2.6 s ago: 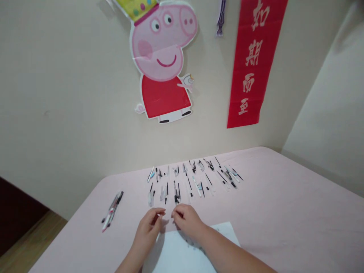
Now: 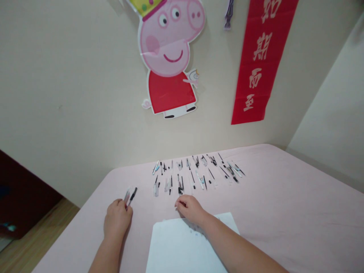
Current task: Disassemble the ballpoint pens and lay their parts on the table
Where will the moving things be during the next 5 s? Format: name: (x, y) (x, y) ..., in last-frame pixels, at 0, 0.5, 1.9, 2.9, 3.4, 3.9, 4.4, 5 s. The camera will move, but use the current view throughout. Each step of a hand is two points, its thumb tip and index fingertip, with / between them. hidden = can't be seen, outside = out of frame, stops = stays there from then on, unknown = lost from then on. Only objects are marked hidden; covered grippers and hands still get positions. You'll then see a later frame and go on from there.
clear pen with black grip: (129, 202) (156, 197) (162, 216) (162, 217) (159, 216) (159, 216) (161, 214) (161, 214)
clear pen cap with black clip: hidden (165, 185) (173, 208) (175, 208) (176, 202) hidden hidden hidden
left hand: (127, 205)/(126, 207) (153, 203)/(153, 205) (170, 212)/(172, 209) (171, 212)/(173, 208) (166, 209)/(166, 208) (169, 211)/(170, 212) (170, 213)/(173, 215) (170, 212)/(174, 211)
right hand: (178, 206)/(175, 209) (178, 203)/(175, 206) (173, 206)/(170, 204) (173, 207)/(171, 207) (180, 201)/(176, 199) (177, 207)/(174, 202) (174, 208)/(176, 213) (175, 207)/(177, 212)

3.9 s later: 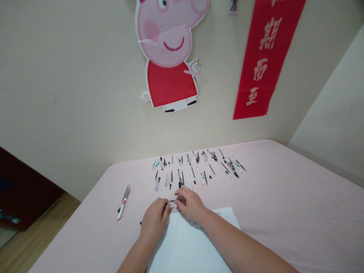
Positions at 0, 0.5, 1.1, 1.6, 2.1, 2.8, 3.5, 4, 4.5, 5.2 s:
clear pen with black grip: (159, 210) (161, 209) (161, 208) (161, 208) (160, 208) (161, 207) (165, 211) stops
black ink refill: hidden hidden hidden hidden hidden (176, 193) (176, 203) (173, 203) (170, 214) (169, 214)
left hand: (169, 205)/(170, 206) (170, 208)/(174, 209) (170, 206)/(174, 205) (171, 206)/(174, 205) (167, 203)/(170, 200) (167, 204)/(170, 199) (172, 203)/(173, 197) (170, 203)/(171, 200) (169, 204)/(171, 201) (169, 205)/(168, 200)
right hand: (177, 202)/(174, 197) (175, 202)/(177, 207) (175, 201)/(178, 206) (176, 202)/(177, 205) (180, 197)/(177, 196) (184, 184)/(186, 186) (179, 191)/(181, 193) (176, 194)/(176, 193) (177, 202)/(171, 200) (179, 199)/(176, 199)

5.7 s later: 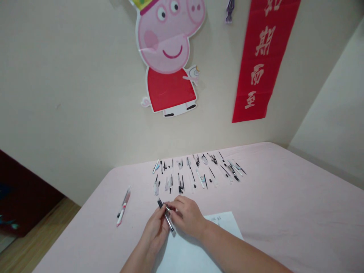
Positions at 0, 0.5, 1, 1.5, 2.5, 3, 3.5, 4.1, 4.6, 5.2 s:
clear pen with black grip: (167, 217) (143, 190) (146, 187) (140, 187) (149, 188) (150, 187) (149, 188) stops
black ink refill: (169, 218) (158, 197) (150, 182) (150, 186) stops
left hand: (167, 206)/(167, 203) (147, 187)/(148, 185) (149, 185)/(149, 180) (143, 184)/(143, 180) (149, 189)/(154, 182) (150, 187)/(154, 181) (156, 189)/(157, 182) (158, 188)/(161, 181) stops
right hand: (172, 212)/(167, 208) (176, 204)/(170, 198) (177, 203)/(171, 197) (177, 201)/(172, 197) (178, 199)/(172, 195) (178, 199)/(173, 195) (178, 199)/(173, 195) (178, 199)/(173, 195) (182, 195)/(176, 190) (210, 181)/(205, 174)

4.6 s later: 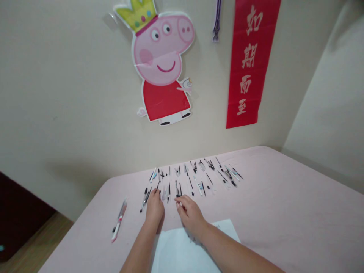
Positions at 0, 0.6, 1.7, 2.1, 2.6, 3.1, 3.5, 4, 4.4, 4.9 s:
right hand: (179, 204)/(174, 200) (207, 187)/(203, 181) (207, 187)/(203, 180) (199, 189)/(193, 181) (204, 189)/(197, 180) (199, 189)/(194, 181) (186, 193)/(183, 184) (190, 190)/(188, 183) (193, 191)/(191, 183) (176, 195)/(173, 186)

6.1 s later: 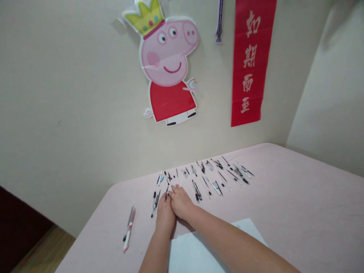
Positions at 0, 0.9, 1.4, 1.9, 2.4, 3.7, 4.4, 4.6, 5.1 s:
clear pen with black grip: (155, 205) (155, 205) (155, 205) (155, 205) (154, 207) (159, 201) (163, 197) (165, 199) (163, 202)
black ink refill: (158, 199) (158, 199) (158, 199) (158, 199) hidden hidden hidden (166, 198) (165, 200)
left hand: (170, 202)/(171, 194) (177, 204)/(177, 196) (178, 202)/(178, 192) (176, 201)/(175, 192) (166, 199)/(168, 190) (159, 208)/(162, 197) (164, 201)/(167, 192) (162, 201)/(163, 192) (132, 212)/(129, 218)
right hand: (172, 198)/(169, 192) (182, 198)/(179, 191) (182, 200)/(178, 191) (182, 200)/(178, 192) (186, 204)/(179, 196) (188, 207)/(181, 200) (187, 208)/(180, 202) (187, 208)/(180, 203) (188, 210)/(180, 207)

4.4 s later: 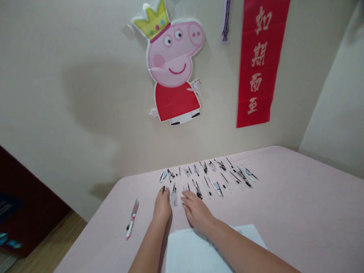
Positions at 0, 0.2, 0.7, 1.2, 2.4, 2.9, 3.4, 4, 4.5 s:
white and pink pen: (133, 220) (133, 220) (132, 216) (132, 216) (174, 217) (182, 219) stops
left hand: (165, 197)/(168, 189) (164, 197)/(165, 189) (136, 205)/(133, 209) (138, 207)/(133, 211) (177, 204)/(178, 207) (186, 214)/(183, 214) (183, 210)/(186, 217) stops
right hand: (186, 206)/(180, 199) (186, 206)/(180, 200) (186, 208)/(179, 204) (186, 226)/(180, 229) (186, 200)/(183, 202) (185, 197)/(183, 200) (188, 195)/(184, 197) (188, 195)/(185, 196) (188, 197)/(186, 195)

